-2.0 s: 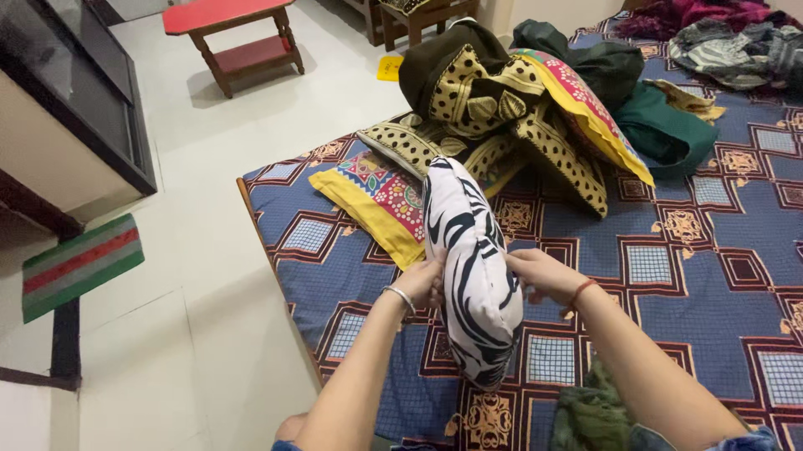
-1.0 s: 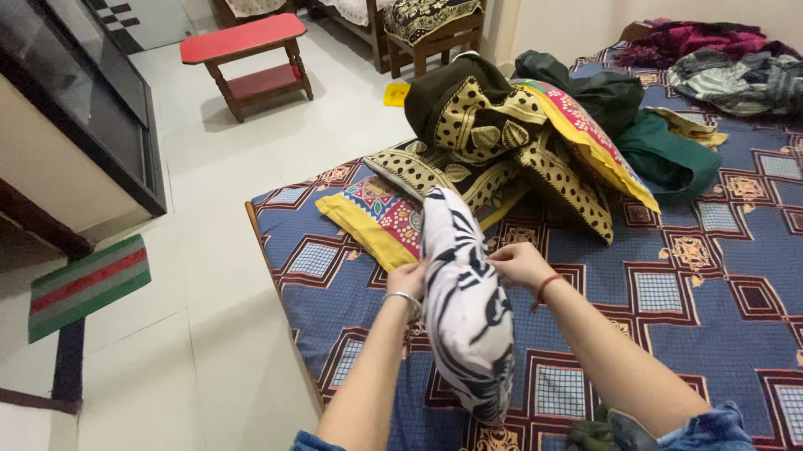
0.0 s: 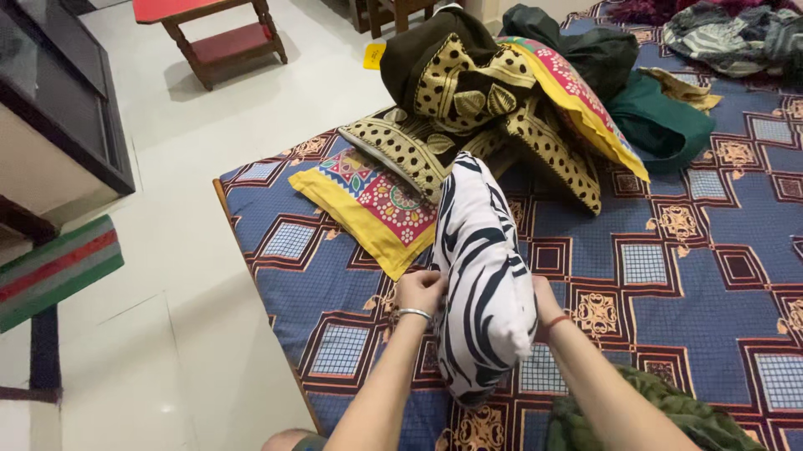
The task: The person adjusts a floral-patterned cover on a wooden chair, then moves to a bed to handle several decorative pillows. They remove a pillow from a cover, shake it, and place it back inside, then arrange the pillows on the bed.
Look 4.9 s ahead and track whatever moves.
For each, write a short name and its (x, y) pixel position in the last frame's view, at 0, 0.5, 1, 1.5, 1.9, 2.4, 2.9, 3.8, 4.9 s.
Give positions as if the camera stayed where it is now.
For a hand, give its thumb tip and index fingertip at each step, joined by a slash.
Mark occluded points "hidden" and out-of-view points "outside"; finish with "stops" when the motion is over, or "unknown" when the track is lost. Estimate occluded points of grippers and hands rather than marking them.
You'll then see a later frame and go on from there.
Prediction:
black, white and pink floral pillow: (484, 278) (488, 208) (455, 283) (480, 310) (467, 321) (471, 276) (486, 253) (525, 253) (515, 263)
left hand: (444, 278)/(440, 276) (406, 225)/(406, 223) (423, 256)/(427, 254) (414, 267)/(423, 265) (439, 272)/(441, 256) (413, 217)/(411, 214) (445, 277)/(439, 243) (459, 171)/(454, 172) (501, 294)/(492, 293)
right hand: (517, 273)/(502, 278) (563, 208)/(560, 202) (490, 273)/(488, 265) (531, 275)/(521, 271) (495, 277)/(491, 264) (531, 221)/(534, 211) (503, 288)/(525, 239) (570, 166)/(576, 162) (549, 294)/(549, 275)

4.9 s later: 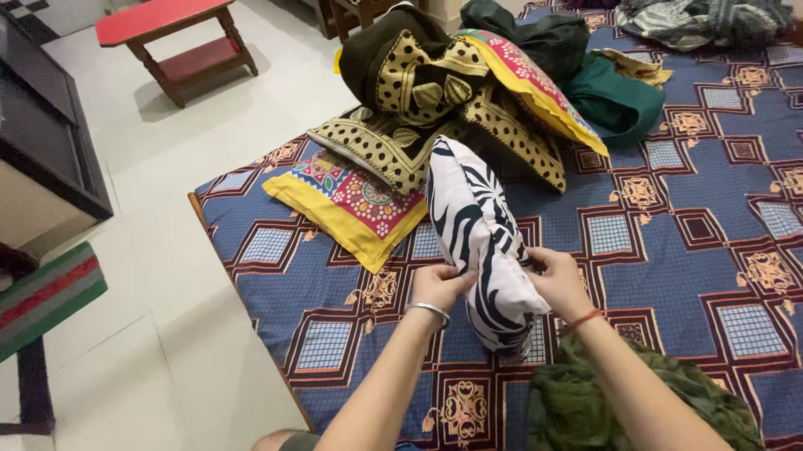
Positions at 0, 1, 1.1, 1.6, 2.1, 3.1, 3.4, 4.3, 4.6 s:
black, white and pink floral pillow: (483, 244) (475, 229) (475, 229) (456, 220) (292, 153) outside outside (408, 33) (401, 68)
brown and gold leaf-patterned cushion cover: (404, 68) (404, 68) (404, 68) (404, 68) (404, 68) (404, 68) (406, 50) (389, 77) (396, 58)
left hand: (473, 275)/(466, 276) (483, 272)/(465, 247) (484, 275)/(470, 266) (415, 217)/(412, 219) (289, 220)/(240, 127) outside (386, 17)/(395, 12) outside outside
right hand: (517, 270)/(516, 253) (515, 248)/(510, 234) (513, 252)/(512, 247) (499, 189)/(499, 192) (332, 72)/(335, 81) outside outside outside outside

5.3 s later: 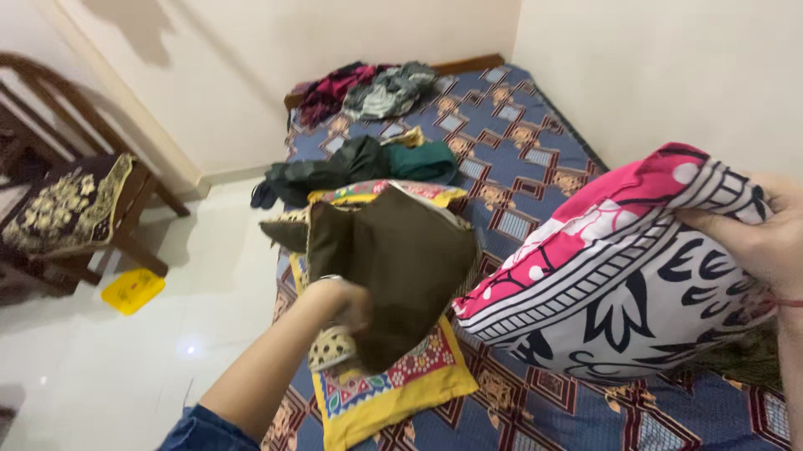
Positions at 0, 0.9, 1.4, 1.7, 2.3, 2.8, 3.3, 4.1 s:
black, white and pink floral pillow: (621, 269) (562, 287) (539, 256) (547, 272) (720, 315) (630, 400) (564, 380) (566, 358)
brown and gold leaf-patterned cushion cover: (389, 269) (367, 318) (366, 329) (376, 330) (470, 288) (524, 316) (530, 283) (518, 280)
left hand: (354, 333)/(352, 333) (436, 300)/(412, 279) (387, 289)/(385, 289) (388, 290)/(379, 279) (423, 215)/(414, 226) (515, 281)/(510, 291) (517, 285)/(513, 281) (458, 357)/(447, 360)
right hand: (681, 213)/(685, 202) (599, 243)/(597, 227) (588, 227)/(586, 212) (600, 230)/(590, 215) (800, 214)/(789, 206) (607, 312)/(595, 304) (555, 302)/(547, 284) (516, 341)/(518, 340)

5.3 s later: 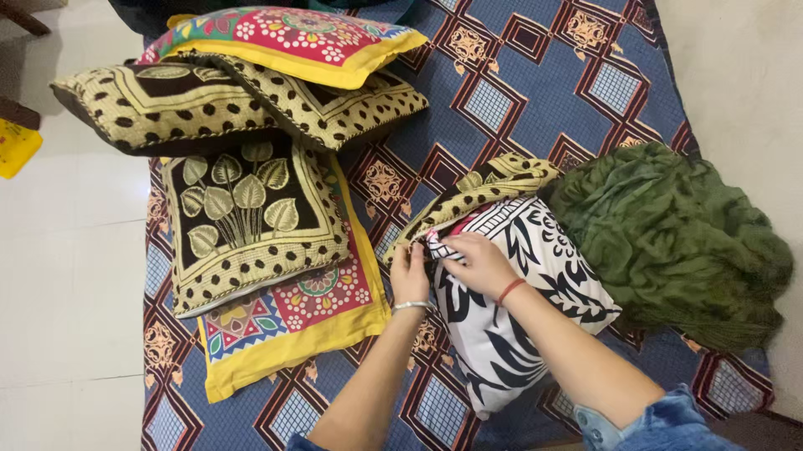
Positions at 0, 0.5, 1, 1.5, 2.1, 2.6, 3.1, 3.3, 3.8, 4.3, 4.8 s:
black, white and pink floral pillow: (521, 294) (527, 295) (511, 283) (509, 276) (496, 287) (503, 292) (485, 289) (495, 291) (495, 296) (500, 313) (491, 299)
brown and gold leaf-patterned cushion cover: (474, 198) (458, 215) (447, 208) (438, 197) (437, 211) (451, 209) (466, 204) (473, 198) (471, 212) (480, 240) (463, 213)
left hand: (418, 243)/(420, 251) (444, 298)/(434, 288) (418, 268)/(405, 278) (421, 264)/(411, 277) (428, 282)/(410, 238) (419, 273)/(387, 266) (398, 256)/(386, 259) (390, 262)/(389, 270) (396, 275)/(391, 259) (404, 283)/(402, 276) (406, 267)/(392, 258)
right hand: (446, 262)/(444, 243) (466, 241)/(477, 234) (437, 232)/(484, 186) (428, 239)/(431, 186) (478, 182)/(474, 172) (515, 185)/(527, 196) (548, 197)/(546, 198) (551, 193)/(551, 195) (574, 219)/(571, 206) (572, 259)/(577, 245) (554, 222)/(561, 218)

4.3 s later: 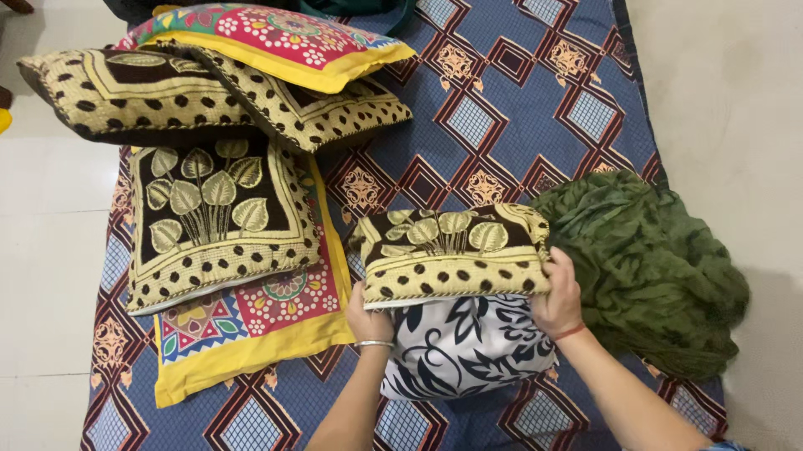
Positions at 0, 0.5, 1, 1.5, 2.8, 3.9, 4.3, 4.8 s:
black, white and pink floral pillow: (467, 328) (462, 314) (480, 370) (470, 335) (458, 335) (435, 296) (436, 300) (434, 317)
brown and gold leaf-patterned cushion cover: (452, 253) (439, 225) (452, 256) (442, 220) (442, 226) (430, 209) (430, 217) (430, 231)
left hand: (374, 292)/(372, 285) (379, 276)/(366, 267) (399, 311)/(403, 308) (394, 265)/(402, 262) (387, 280)/(377, 265) (383, 266)/(368, 233) (373, 257)/(367, 248) (364, 296)/(356, 287)
right hand: (540, 278)/(545, 264) (527, 240)/(535, 237) (532, 297)/(522, 297) (506, 272)/(493, 284) (510, 252)/(499, 256) (504, 222)/(502, 216) (499, 258)/(492, 231) (489, 252)/(495, 247)

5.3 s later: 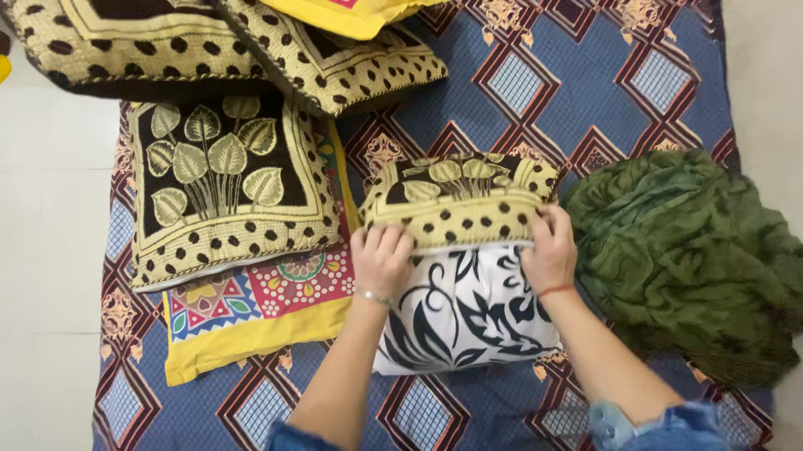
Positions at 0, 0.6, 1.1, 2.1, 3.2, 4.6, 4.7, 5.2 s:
black, white and pink floral pillow: (464, 301) (464, 308) (536, 195) (543, 207) (560, 377) (683, 274) (642, 275) outside
brown and gold leaf-patterned cushion cover: (462, 200) (455, 196) (435, 366) (315, 206) (390, 171) (370, 237) (370, 241) (328, 230)
left hand: (404, 242)/(405, 237) (372, 232)/(368, 235) (350, 144)/(391, 147) (391, 60)/(375, 61) (665, 175)/(649, 138) (471, 68)/(438, 51) (466, 66)/(449, 61) (346, 74)/(333, 40)
right hand: (535, 245)/(532, 217) (527, 240)/(525, 229) (579, 328)/(540, 274) (574, 195)/(527, 185) (683, 257)/(609, 214) unknown

